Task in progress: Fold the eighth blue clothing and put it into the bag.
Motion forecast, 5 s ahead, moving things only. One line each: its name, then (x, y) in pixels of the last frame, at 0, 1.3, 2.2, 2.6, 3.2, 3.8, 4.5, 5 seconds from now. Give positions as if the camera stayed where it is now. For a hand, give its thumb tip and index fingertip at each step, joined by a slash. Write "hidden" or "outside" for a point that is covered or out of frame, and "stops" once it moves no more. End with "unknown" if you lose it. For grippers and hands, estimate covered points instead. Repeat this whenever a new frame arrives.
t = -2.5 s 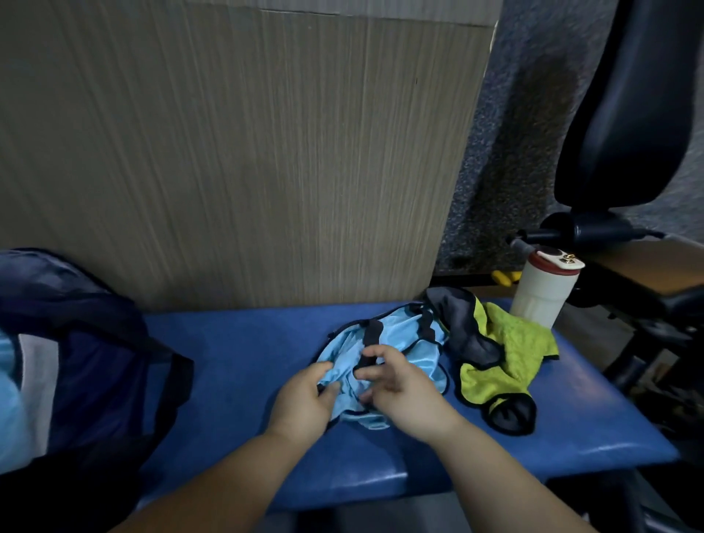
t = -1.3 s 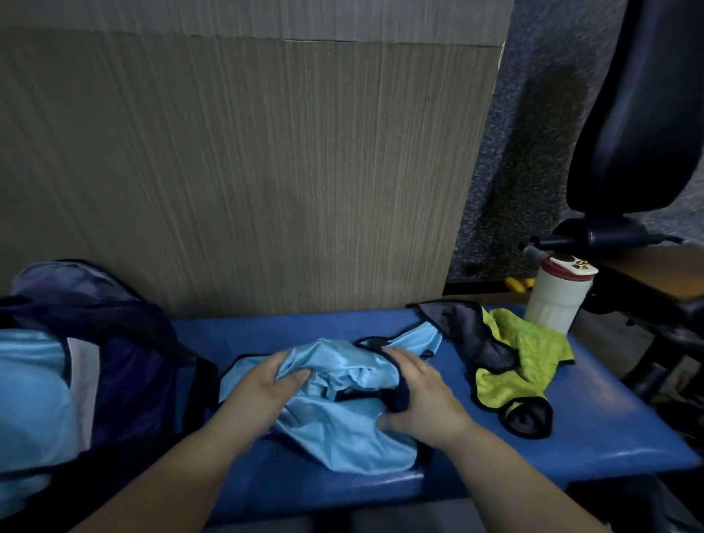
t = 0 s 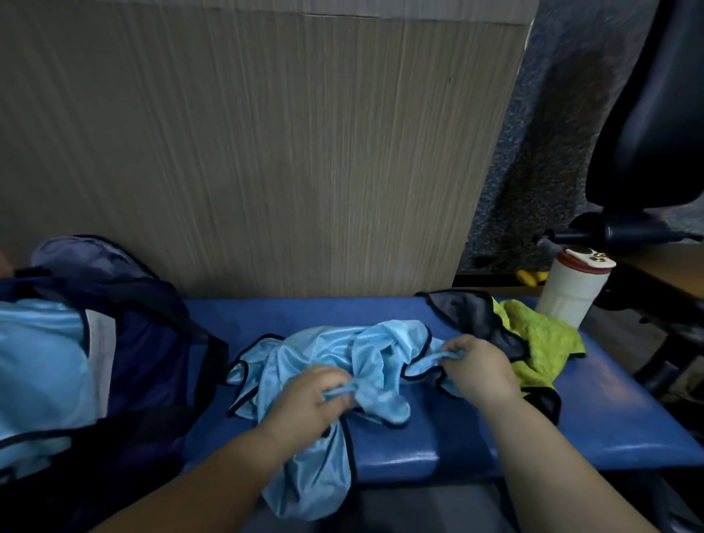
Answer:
light blue sports vest with black trim: (336, 368) (356, 358) (352, 379) (357, 377) (364, 368) (367, 380) (369, 376) (356, 384)
left hand: (362, 391)/(356, 394) (290, 309)/(294, 306) (332, 385)/(328, 373) (299, 369)/(296, 362) (261, 349)/(269, 337) (285, 400)/(293, 373) (295, 386)/(295, 374) (297, 389)/(296, 378)
right hand: (447, 358)/(440, 349) (467, 296)/(465, 318) (458, 338)/(465, 358) (502, 341)/(497, 317) (520, 322)/(528, 293) (496, 392)/(505, 393) (506, 328)/(506, 301) (440, 363)/(456, 332)

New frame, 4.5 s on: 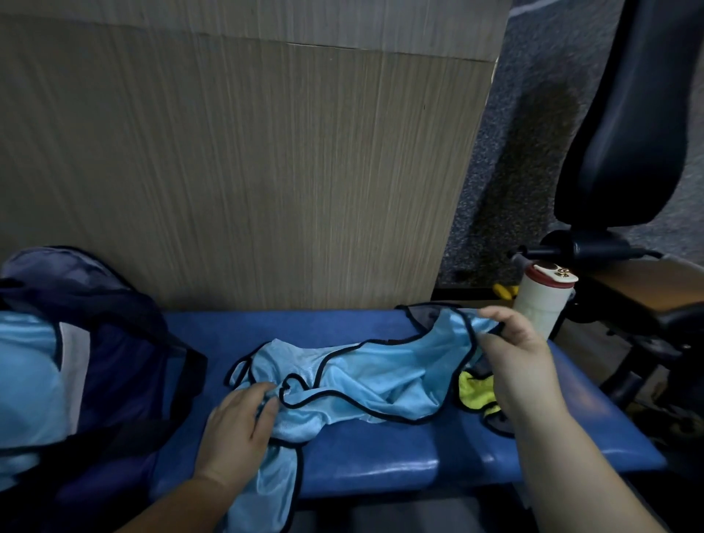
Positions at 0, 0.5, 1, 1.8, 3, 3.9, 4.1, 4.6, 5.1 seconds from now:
light blue sports vest with black trim: (347, 387) (334, 395) (342, 392) (343, 393) (282, 388) (327, 424) (331, 417) (286, 497) (258, 435)
left hand: (273, 398)/(274, 387) (275, 401)/(275, 391) (274, 398)/(274, 392) (264, 395)/(270, 402) (183, 103)/(203, 124) outside outside/(188, 12) outside/(371, 54) (316, 92)/(296, 106)
right hand: (477, 339)/(476, 313) (415, 374)/(430, 343) (455, 327)/(464, 313) (458, 370)/(447, 342) (462, 175)/(442, 143) outside (551, 36)/outside (376, 91)/(353, 1) (309, 109)/(357, 22)

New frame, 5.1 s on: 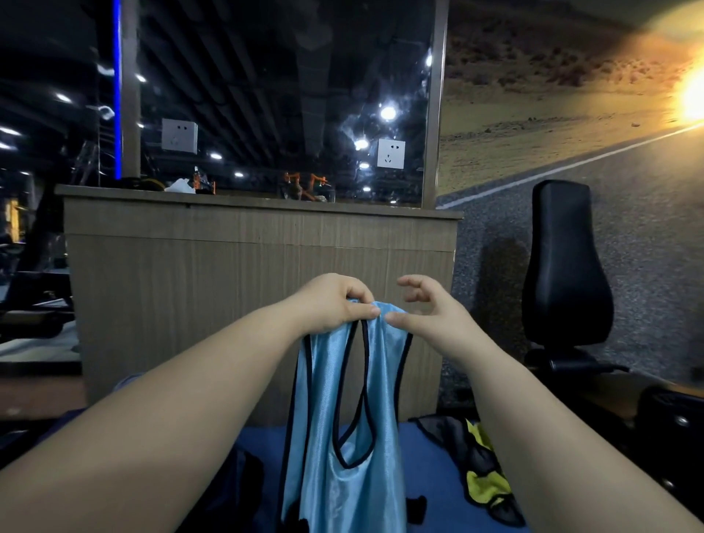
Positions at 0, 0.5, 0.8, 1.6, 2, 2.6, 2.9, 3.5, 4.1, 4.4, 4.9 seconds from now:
light blue sports vest with black trim: (363, 456) (344, 468) (365, 463) (373, 450) (373, 452) (366, 445) (372, 441) (388, 436) (416, 429) stops
left hand: (382, 308)/(376, 314) (371, 301)/(369, 301) (309, 291)/(318, 291) (289, 274)/(299, 271) (325, 281)/(318, 282) (357, 306)/(366, 286) (370, 306)/(365, 291) (401, 346)/(368, 307) (366, 373)/(355, 372) (365, 373)/(375, 365) (390, 400)/(391, 376)
right hand: (380, 315)/(393, 283) (396, 299)/(396, 309) (445, 296)/(443, 302) (463, 273)/(460, 280) (456, 286)/(450, 274) (385, 310)/(364, 303) (356, 317)/(368, 302) (374, 284)/(395, 299) (382, 269)/(394, 275) (385, 272)/(396, 283) (390, 276)/(399, 286)

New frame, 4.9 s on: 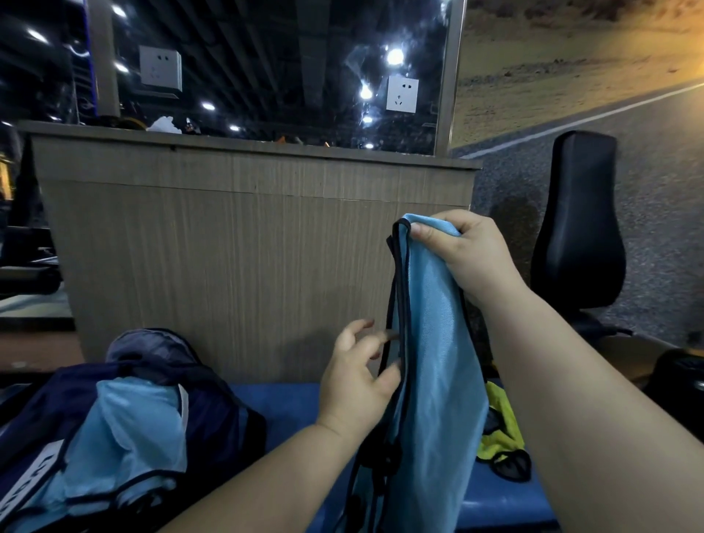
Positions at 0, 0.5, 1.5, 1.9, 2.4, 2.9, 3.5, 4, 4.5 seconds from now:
light blue sports vest with black trim: (431, 390) (437, 388) (434, 393) (434, 398) (395, 389) (392, 437) (386, 456) (379, 454) (367, 452)
left hand: (401, 362)/(403, 337) (405, 361)/(397, 337) (387, 375)/(382, 352) (381, 438)/(379, 423) (351, 373)/(356, 348) (335, 409)/(339, 404) (320, 452)/(299, 410) (320, 435)/(325, 430) (291, 397)/(287, 367)
right hand: (406, 225)/(417, 237) (408, 230)/(413, 238) (399, 218)/(417, 237) (444, 197)/(459, 216) (524, 253)/(528, 263) (545, 355)/(550, 368) (492, 372)/(521, 363) (391, 465)/(390, 443) (407, 484)/(388, 441)

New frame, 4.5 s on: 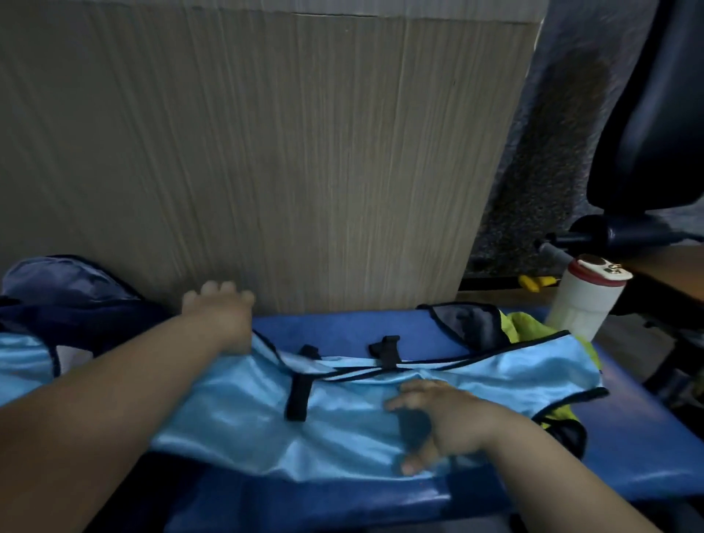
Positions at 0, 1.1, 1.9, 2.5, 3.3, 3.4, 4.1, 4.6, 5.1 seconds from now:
light blue sports vest with black trim: (352, 418) (376, 424) (352, 415) (315, 416) (320, 419) (318, 417) (351, 410) (418, 415) (351, 433)
left hand: (248, 346)/(245, 304) (387, 384)/(367, 367) (440, 389)/(434, 382) (367, 377)/(328, 339) (403, 411)/(397, 368) (402, 419)/(393, 375) (414, 411)/(405, 366) (409, 411)/(398, 367) (298, 328)/(299, 337)
right hand: (405, 468)/(383, 400) (535, 386)/(567, 374) (523, 306)/(530, 308) (417, 393)/(431, 387) (427, 444)/(428, 437) (441, 408)/(453, 404) (462, 378)/(457, 359) (516, 335)/(498, 321) (305, 412)/(328, 347)

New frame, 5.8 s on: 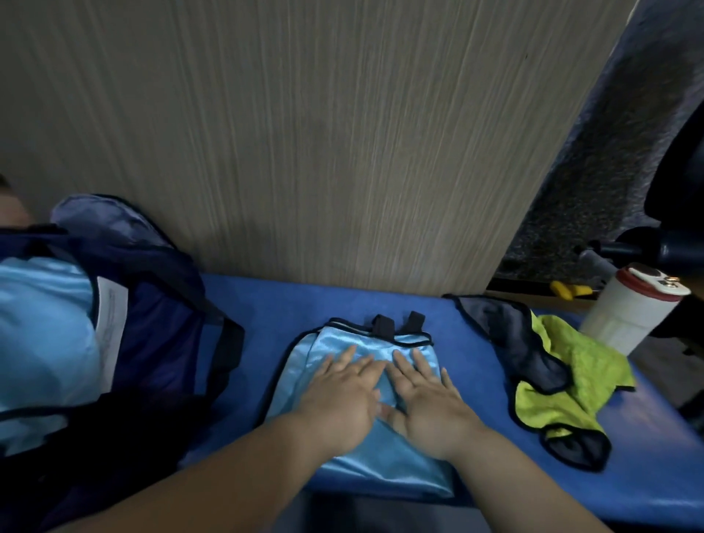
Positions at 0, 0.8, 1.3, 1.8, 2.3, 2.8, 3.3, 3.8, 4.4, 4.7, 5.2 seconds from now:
light blue sports vest with black trim: (368, 412) (368, 412) (367, 401) (373, 388) (379, 407) (379, 401) (364, 408) (370, 417) (215, 325) outside outside
left hand: (378, 387)/(380, 351) (350, 414)/(362, 397) (339, 495)/(376, 424) (334, 412)/(352, 391) (342, 380)/(342, 370) (361, 401)/(370, 395) (350, 403)/(365, 367) (365, 393)/(364, 369) (211, 296)/(232, 258) (20, 226)/(26, 183) (61, 327)/(76, 280)
right hand: (371, 398)/(388, 351) (424, 427)/(424, 410) (425, 485)/(403, 433) (430, 409)/(435, 411) (440, 391)/(436, 384) (437, 385)/(429, 339) (385, 409)/(398, 349) (371, 403)/(384, 386) (222, 307)/(215, 276) (23, 217)/(51, 226) (79, 326)/(108, 321)

